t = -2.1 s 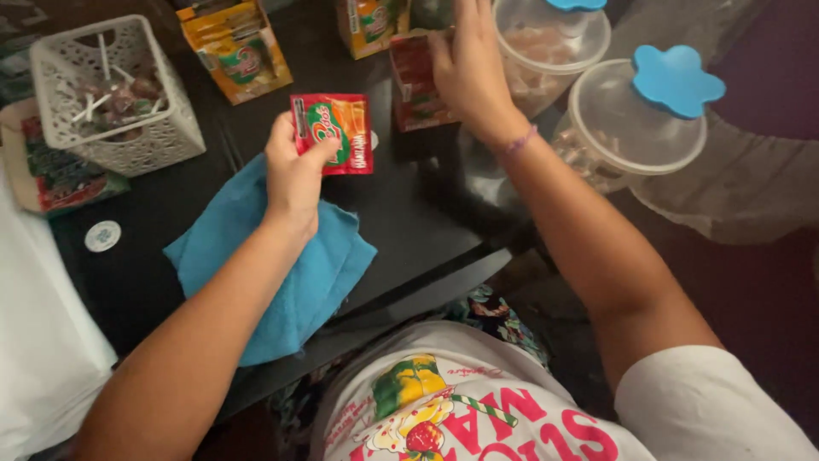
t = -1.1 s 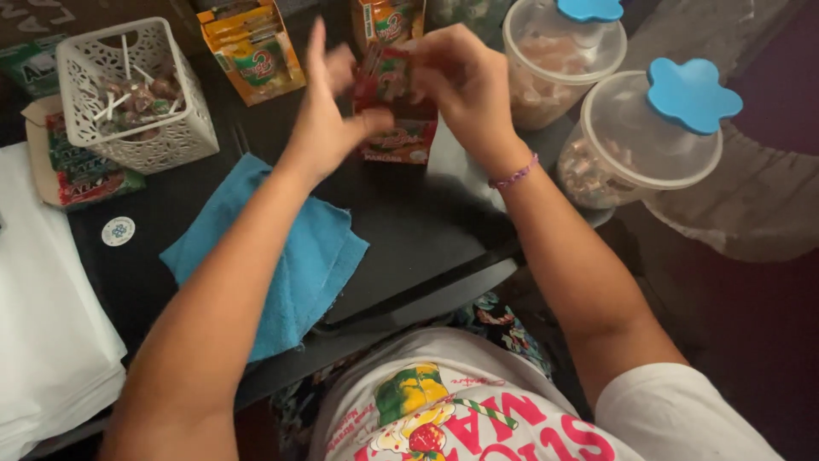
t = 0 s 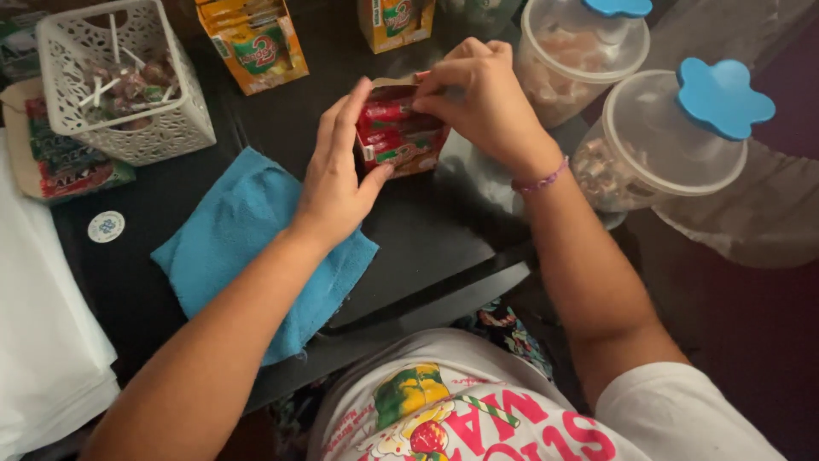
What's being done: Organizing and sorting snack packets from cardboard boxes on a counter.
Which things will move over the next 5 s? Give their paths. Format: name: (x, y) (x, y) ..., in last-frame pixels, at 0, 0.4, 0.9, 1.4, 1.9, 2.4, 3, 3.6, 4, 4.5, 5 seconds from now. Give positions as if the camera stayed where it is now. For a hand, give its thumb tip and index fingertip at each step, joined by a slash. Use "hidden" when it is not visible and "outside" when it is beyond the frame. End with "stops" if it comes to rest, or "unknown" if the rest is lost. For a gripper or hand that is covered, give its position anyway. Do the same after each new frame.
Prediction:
red cardboard display box: (402, 131) (401, 138) (403, 130) (389, 126) (356, 81) (332, 103) (339, 100) (366, 70) (353, 70) (357, 83) (357, 76)
left hand: (391, 165)/(364, 86) (386, 162)/(373, 127) (396, 175)/(364, 87) (389, 164)/(355, 88) (340, 120)/(308, 74) (278, 108)/(347, 96) (263, 109)/(348, 101) (360, 129)/(268, 53) (352, 128)/(317, 79) (342, 146)/(313, 87) (367, 148)/(338, 116)
right hand: (411, 108)/(418, 104) (395, 102)/(392, 94) (404, 89)/(406, 89) (402, 59)/(402, 60) (366, 57)/(367, 28) (345, 116)/(327, 42) (344, 102)/(342, 36) (412, 34)/(369, 49) (394, 63)/(375, 35) (408, 75)/(389, 65) (396, 101)/(412, 82)

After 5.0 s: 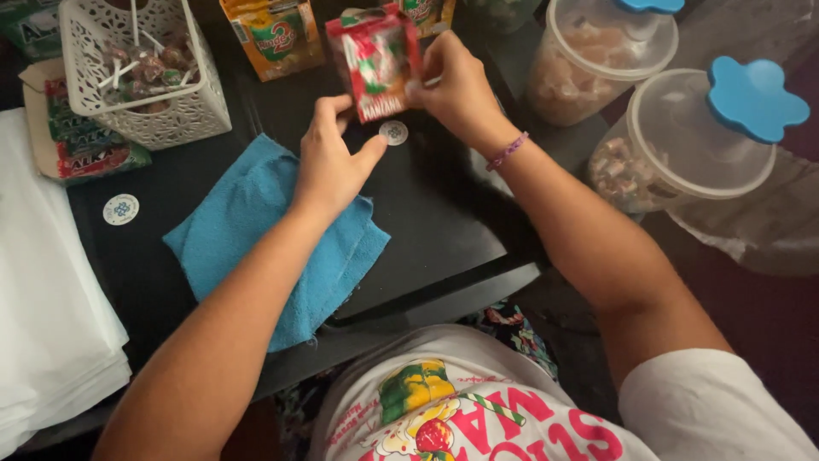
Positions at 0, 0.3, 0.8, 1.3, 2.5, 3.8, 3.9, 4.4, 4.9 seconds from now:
red cardboard display box: (375, 64) (376, 63) (361, 51) (350, 44) (357, 21) stops
orange cardboard display box: (429, 15) (429, 15) (429, 15) (429, 15) hidden (483, 107) (493, 123) (470, 147) (501, 173)
orange drink-mix packet: hidden hidden hidden hidden hidden hidden hidden (460, 163) (492, 173)
left hand: (381, 139)/(352, 105) (382, 149)/(338, 88) (379, 139)/(328, 80) (377, 146)/(335, 83) (373, 149)/(350, 89) (404, 177)/(362, 75) (422, 185)/(378, 76) (448, 177)/(420, 136) (445, 144)/(438, 165)
right hand: (411, 92)/(429, 73) (395, 101)/(425, 105) (352, 94)/(405, 89) (355, 84)/(369, 62) (389, 10)/(390, 19) (469, 162)/(473, 162) (481, 183)/(480, 182) (513, 171)/(557, 112) (522, 173)/(511, 137)

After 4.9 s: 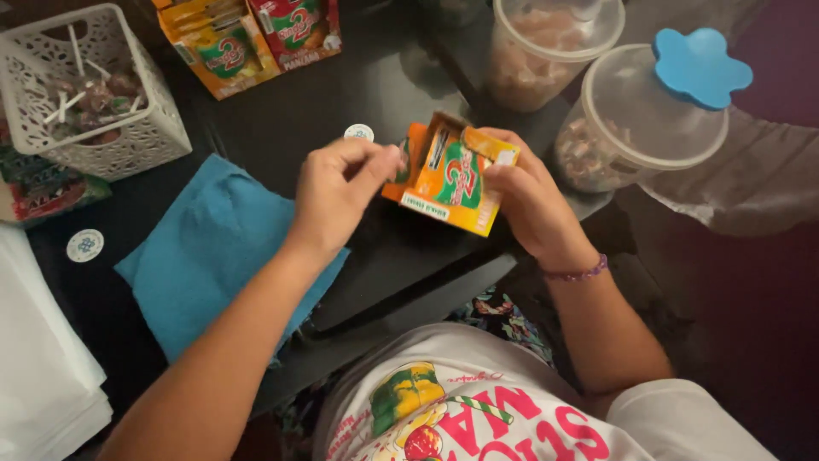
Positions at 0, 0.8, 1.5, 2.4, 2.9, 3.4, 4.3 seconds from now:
orange drink-mix packet: (457, 172) (402, 146) (349, 108) stops
orange drink-mix packet: hidden (445, 174) (427, 162) (314, 130) stops
orange drink-mix packet: hidden hidden (469, 184) (440, 181) (361, 113) (381, 104) (381, 104)
orange drink-mix packet: hidden hidden hidden hidden (449, 169) (438, 181) (315, 125)
left hand: (406, 147)/(402, 169) (361, 133)/(374, 139) (404, 162)/(379, 178) (433, 201)/(409, 201) (321, 109)/(332, 110) (428, 191)/(372, 137) (315, 129)/(282, 89)

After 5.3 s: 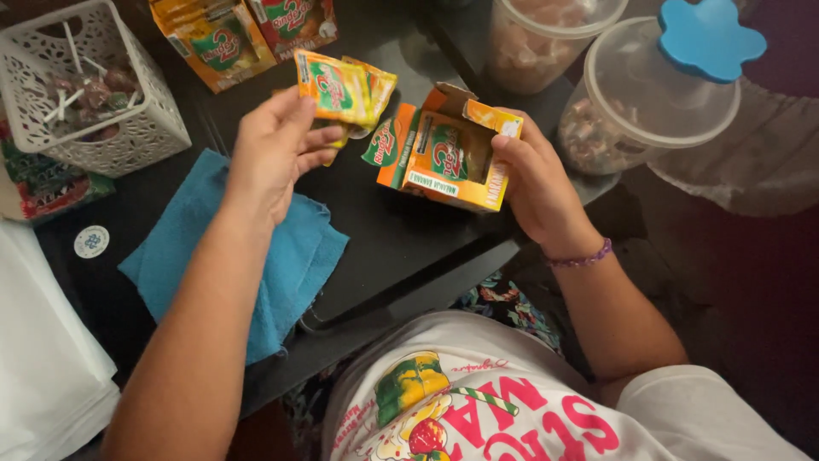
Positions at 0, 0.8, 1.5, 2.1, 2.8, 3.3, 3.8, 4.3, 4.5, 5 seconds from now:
orange cardboard display box: (450, 150) (454, 155) (452, 167) (451, 150) (452, 159) (449, 129) (350, 81) (323, 80) (299, 64) (353, 104)
blue cloth: (233, 254) (233, 254) (233, 254) (233, 254) (233, 254) (233, 254) (233, 254) (213, 264) (233, 270) (593, 121)
orange drink-mix packet: (447, 151) (398, 143) (237, 119) stops
orange drink-mix packet: hidden (451, 156) (444, 164) (312, 90) (283, 76) stops
orange drink-mix packet: hidden hidden hidden (447, 150) (410, 140) (332, 60) hidden hidden hidden hidden
left hand: (311, 97)/(308, 88) (380, 163)/(359, 112) (431, 195)/(385, 114) (307, 97)/(304, 75) (401, 166)/(363, 100) (336, 103)/(295, 73) (388, 144)/(299, 78) (346, 133)/(242, 19) (321, 117)/(194, 17) (347, 159)/(279, 36)
right hand: (494, 136)/(481, 111) (495, 140)/(487, 113) (496, 155)/(483, 121) (497, 137)/(490, 115) (492, 150)/(485, 111) (492, 142)/(500, 127) (400, 218)/(398, 165) (272, 339)/(226, 281) (273, 298)/(248, 268) (506, 159)/(504, 118)

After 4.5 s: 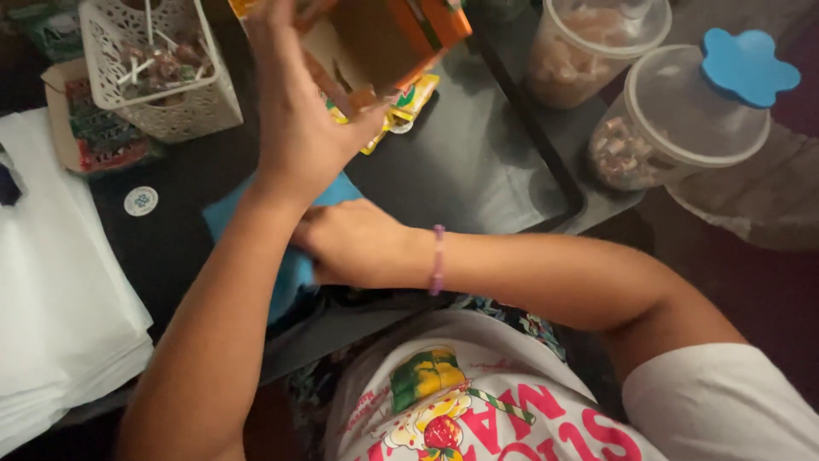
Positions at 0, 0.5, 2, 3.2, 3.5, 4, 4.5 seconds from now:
orange cardboard display box: (377, 45) (415, 90) (483, 130) (427, 126) (459, 150) (395, 113) (404, 125)
blue cloth: (275, 237) (635, 128) (450, 253) (471, 245) (464, 238) (410, 204) (415, 200)
left hand: (384, 98)/outside (396, 143)/(365, 17) (449, 166)/(461, 71) (360, 124)/(398, 90) (380, 126)/(434, 104) (303, 73)/(365, 69) (326, 99)/(378, 94)
right hand: (310, 267)/(290, 236) (549, 156)/(549, 119) (444, 187)/(433, 173) (459, 160)/(446, 168) (462, 124)/(455, 118) (404, 194)/(399, 185) (391, 172)/(374, 150)

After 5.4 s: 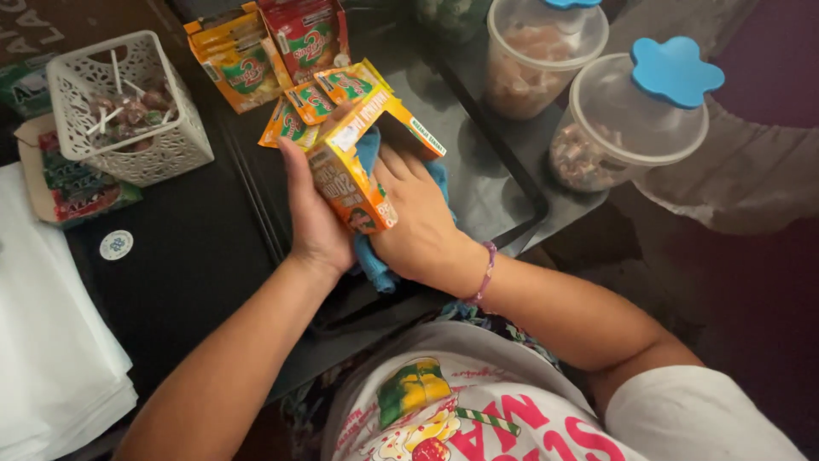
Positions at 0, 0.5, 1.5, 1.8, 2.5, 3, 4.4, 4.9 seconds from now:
orange cardboard display box: (369, 156) (336, 133) (414, 103) (412, 97) (404, 143) (398, 94) (394, 143) (289, 73)
blue cloth: (381, 218) (378, 210) (414, 211) (429, 210) (447, 221) (444, 173) (479, 237) (487, 197)
left hand: (274, 125)/(338, 100) (243, 118)/(328, 80) (407, 169)/(353, 103) (418, 204)/(350, 134) (362, 140)/(366, 112) (377, 160)/(336, 90) (431, 191)/(396, 129) (346, 131)/(257, 83)
right hand: (356, 194)/(351, 174) (364, 217)/(352, 202) (416, 181)/(423, 125) (431, 172)/(417, 149) (431, 150)/(416, 174) (430, 172)/(454, 118) (479, 118)/(425, 136) (499, 116)/(457, 136)

